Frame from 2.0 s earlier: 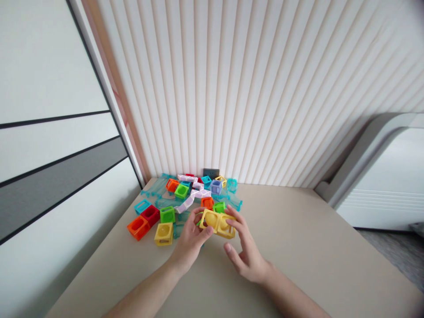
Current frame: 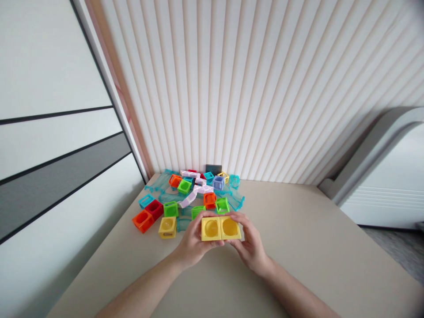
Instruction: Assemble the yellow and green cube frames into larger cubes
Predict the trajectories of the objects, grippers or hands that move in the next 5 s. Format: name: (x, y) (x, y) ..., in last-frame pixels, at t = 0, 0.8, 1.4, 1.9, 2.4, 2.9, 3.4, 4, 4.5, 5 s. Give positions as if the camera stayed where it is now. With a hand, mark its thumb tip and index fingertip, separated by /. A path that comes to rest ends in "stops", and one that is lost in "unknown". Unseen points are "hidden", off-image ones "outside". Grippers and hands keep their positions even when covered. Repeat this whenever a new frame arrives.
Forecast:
yellow double cube frame: (221, 229) (218, 225) (226, 222) (227, 224) (223, 223) (220, 219) (221, 214) (225, 222) (228, 221) (229, 224)
left hand: (225, 242)/(216, 221) (212, 226)/(218, 216) (214, 232)/(218, 212) (209, 228)/(220, 216) (212, 225)/(220, 216) (217, 221)/(210, 201) (221, 225)/(223, 216) (226, 230)/(226, 222) (216, 227)/(215, 210) (174, 231)/(175, 217)
right hand: (228, 240)/(230, 219) (227, 230)/(224, 223) (226, 225)/(220, 213) (224, 228)/(219, 215) (223, 231)/(218, 217) (222, 234)/(221, 223) (228, 223)/(235, 202) (229, 220)/(224, 212) (233, 218)/(227, 210) (232, 219)/(225, 212)

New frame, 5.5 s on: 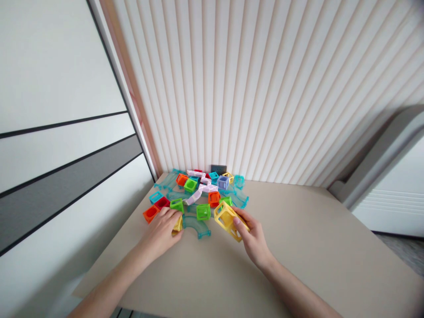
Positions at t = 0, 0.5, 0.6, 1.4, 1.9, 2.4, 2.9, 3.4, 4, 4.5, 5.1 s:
yellow double cube frame: (231, 221) (230, 221) (229, 222) (228, 223) (227, 223) (228, 222) (228, 224) (228, 225) (224, 230) stops
yellow cube frame: (177, 224) (174, 228) (171, 229) (177, 223) (186, 232) (196, 215) (208, 195) (206, 199) (207, 196) (210, 196) (218, 209)
left hand: (181, 227)/(184, 217) (178, 233)/(180, 218) (178, 230)/(178, 218) (186, 221)/(182, 219) (187, 237)/(191, 228) unknown
right hand: (233, 217)/(227, 210) (232, 217)/(226, 211) (232, 217)/(226, 211) (231, 218)/(225, 212) (230, 220)/(224, 213) (230, 219)/(225, 211) (226, 225)/(230, 207) (225, 227)/(227, 212) (222, 234)/(222, 218) (222, 233)/(224, 214) (222, 231)/(227, 209)

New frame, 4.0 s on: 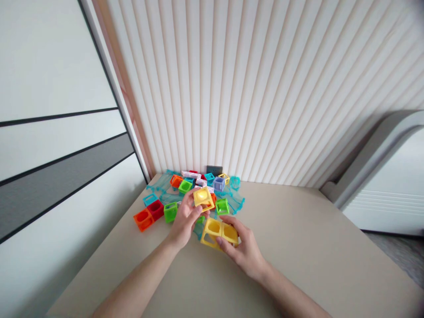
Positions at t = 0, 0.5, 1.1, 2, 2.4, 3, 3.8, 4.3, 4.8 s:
yellow cube frame: (203, 199) (206, 199) (214, 213) (224, 212) (225, 209) (224, 212) (222, 212) (216, 209) (217, 214)
left hand: (201, 204)/(200, 191) (199, 205)/(204, 199) (209, 220)/(213, 210) (217, 224)/(217, 199) (217, 215)/(223, 208) (217, 216)/(221, 212) (216, 217)/(218, 213) (209, 215)/(217, 208) (222, 230)/(221, 210)
right hand: (218, 238)/(218, 221) (218, 237)/(220, 217) (218, 235)/(223, 212) (224, 225)/(225, 208) (229, 219)/(221, 215) (225, 223)/(220, 218) (223, 226)/(219, 220) (230, 181)/(223, 178) (227, 183)/(228, 183)

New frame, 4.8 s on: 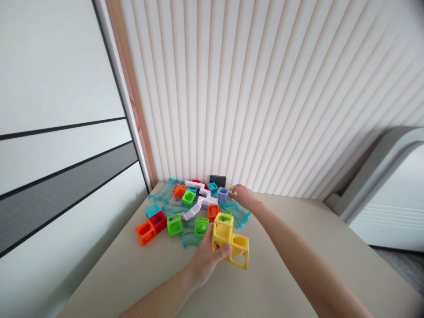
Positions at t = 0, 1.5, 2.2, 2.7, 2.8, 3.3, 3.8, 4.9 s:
yellow double cube frame: (231, 249) (223, 232) (231, 244) (227, 243) (227, 244) (226, 243) (224, 237) (224, 243)
yellow cube frame: (223, 228) (213, 218) (223, 227) (219, 222) (219, 222) (219, 222) (216, 217) (216, 222)
yellow cube frame: (232, 193) (251, 209) (245, 228) (240, 227) (240, 227) (238, 227) (234, 221) (234, 226)
left hand: (230, 246)/(227, 224) (223, 229)/(218, 216) (232, 242)/(225, 224) (227, 234)/(222, 219) (227, 234)/(222, 219) (229, 234)/(224, 220) (221, 225)/(220, 215) (227, 233)/(222, 217)
right hand: (231, 193)/(232, 194) (257, 211)/(254, 213) (251, 227)/(244, 222) (244, 229)/(242, 213) (244, 229)/(242, 213) (243, 231)/(244, 211) (240, 232)/(236, 214) (238, 235)/(231, 225)

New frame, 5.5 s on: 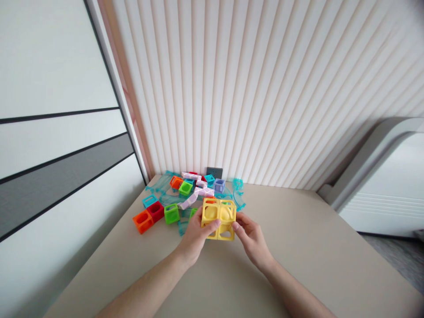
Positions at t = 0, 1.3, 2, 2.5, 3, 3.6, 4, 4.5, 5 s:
yellow cube frame: (211, 210) (211, 211) (212, 209) (216, 206) (217, 205) (216, 206) (214, 206) (215, 212) (218, 217)
yellow cube frame: (228, 211) (227, 212) (228, 210) (232, 206) (233, 208) (233, 210) (231, 209) (234, 216) (238, 222)
left hand: (221, 220)/(218, 207) (213, 211)/(215, 209) (223, 220)/(217, 208) (211, 210)/(218, 204) (209, 206)/(217, 206) (208, 206)/(217, 205) (206, 204)/(217, 206) (223, 226)/(215, 207) (224, 232)/(218, 211)
right hand: (233, 222)/(226, 213) (232, 220)/(223, 217) (233, 219)/(223, 216) (237, 214)/(225, 213) (237, 216)/(225, 218) (236, 220)/(224, 213) (236, 220)/(227, 211) (231, 230)/(232, 210) (230, 237)/(231, 213)

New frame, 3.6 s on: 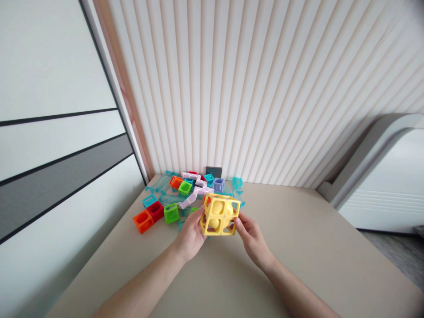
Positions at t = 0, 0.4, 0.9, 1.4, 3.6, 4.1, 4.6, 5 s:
yellow double cube frame: (221, 225) (218, 224) (221, 223) (224, 228) hidden (302, 185) stops
yellow cube frame: (215, 205) (212, 204) (213, 210) (216, 215) hidden (299, 179) stops
yellow cube frame: (231, 208) (228, 207) (232, 214) (236, 220) hidden (311, 181) stops
left hand: (206, 205)/(216, 204) (205, 203)/(216, 205) (222, 224)/(214, 205) (223, 230)/(217, 210) (230, 243)/(234, 247) (228, 243)/(234, 248) (226, 249)/(238, 251) (204, 212)/(204, 202)
right hand: (234, 218)/(223, 212) (234, 219)/(226, 210) (230, 229)/(231, 208) (229, 235)/(230, 211) unknown

